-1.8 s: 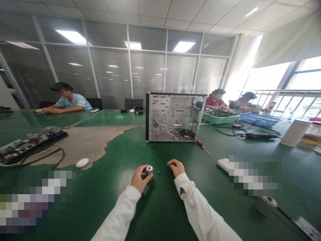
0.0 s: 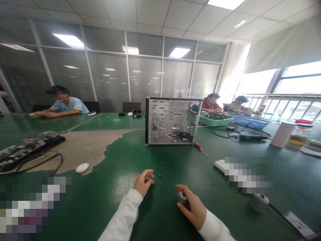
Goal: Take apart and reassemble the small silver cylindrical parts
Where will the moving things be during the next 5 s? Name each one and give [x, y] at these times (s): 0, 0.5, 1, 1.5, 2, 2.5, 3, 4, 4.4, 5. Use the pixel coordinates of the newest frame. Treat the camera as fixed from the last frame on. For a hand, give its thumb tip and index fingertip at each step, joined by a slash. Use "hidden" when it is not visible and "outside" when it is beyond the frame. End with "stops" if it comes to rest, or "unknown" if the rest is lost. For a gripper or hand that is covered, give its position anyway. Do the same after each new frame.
silver metal cylinder: [183, 199] [224, 204] [268, 210] stops
silver metal cylinder: [259, 202] [259, 202] [259, 202] [259, 202] [259, 202] [259, 202] [259, 202] [259, 202] [260, 200] [237, 188]

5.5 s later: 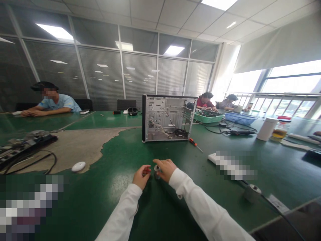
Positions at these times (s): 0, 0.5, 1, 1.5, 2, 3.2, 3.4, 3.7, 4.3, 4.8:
silver metal cylinder: [158, 171] [152, 168] [151, 170] [150, 170] [153, 170] [153, 169] [152, 169] [152, 170] [151, 173] [153, 170]
left hand: [149, 175]/[151, 167] [149, 176]/[150, 167] [154, 174]/[151, 167] [152, 174]/[150, 164] [153, 174]/[150, 163] [152, 172]/[149, 163] [152, 171]/[149, 163] [152, 170]/[149, 163] [148, 167]/[150, 166] [153, 173]/[153, 165]
right hand: [160, 175]/[155, 162] [155, 177]/[154, 161] [157, 177]/[151, 166] [156, 177]/[153, 163] [155, 177]/[152, 163] [155, 176]/[152, 165] [155, 176]/[151, 165] [155, 175]/[152, 164] [153, 171]/[153, 167] [156, 166]/[154, 170]

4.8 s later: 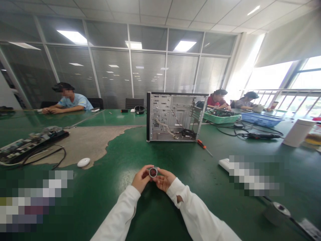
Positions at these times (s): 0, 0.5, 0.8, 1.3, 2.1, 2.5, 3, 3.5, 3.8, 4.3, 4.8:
right hand: [157, 168]/[155, 172] [159, 167]/[155, 172] [158, 167]/[155, 174] [158, 167]/[155, 177] [157, 169]/[158, 168] [156, 174]/[155, 166] [154, 178]/[154, 168] [154, 176]/[153, 167] [157, 172]/[155, 171] [161, 168]/[159, 167] [161, 174]/[159, 174]

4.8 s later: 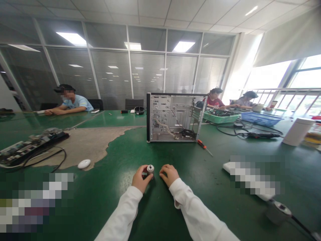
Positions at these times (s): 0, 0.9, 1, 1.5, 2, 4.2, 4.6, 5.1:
silver metal cylinder: [149, 170] [149, 171] [149, 171] [149, 170] [150, 170] [296, 228] [286, 220] [286, 220]
right hand: [161, 175]/[160, 175] [169, 174]/[162, 172] [169, 174]/[162, 171] [169, 174]/[162, 171] [168, 174]/[162, 171] [282, 223]/[295, 209] [230, 215]/[224, 199] [160, 175]/[155, 176]

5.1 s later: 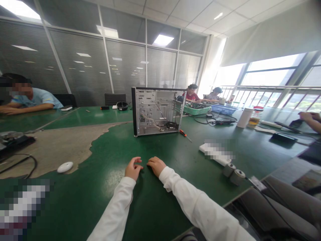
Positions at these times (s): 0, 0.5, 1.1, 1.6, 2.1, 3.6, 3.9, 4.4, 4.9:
silver metal cylinder: [229, 170] [229, 170] [229, 170] [229, 170] hidden [144, 162] stops
left hand: [139, 166]/[140, 158] [140, 166]/[141, 159] [139, 167]/[141, 160] [139, 167]/[141, 160] [139, 167]/[140, 160] [146, 169]/[145, 161] stops
right hand: [151, 164]/[146, 166] [216, 178]/[212, 172] [241, 172]/[243, 170] [238, 178]/[239, 173] unknown

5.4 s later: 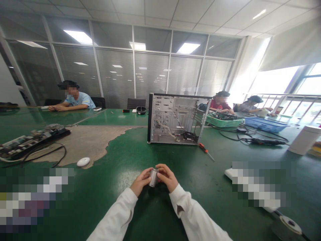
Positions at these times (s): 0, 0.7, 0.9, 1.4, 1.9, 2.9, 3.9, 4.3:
left hand: [152, 178]/[154, 169] [151, 176]/[156, 169] [152, 174]/[155, 166] [152, 175]/[156, 168] [152, 177]/[157, 170] [148, 170]/[154, 168] [155, 184]/[154, 173] [154, 184]/[154, 174]
right hand: [158, 175]/[157, 168] [159, 173]/[159, 169] [159, 171]/[160, 170] [160, 168]/[159, 174] [160, 169]/[159, 178] [161, 171]/[163, 170] [156, 178]/[152, 173] [161, 172]/[159, 170]

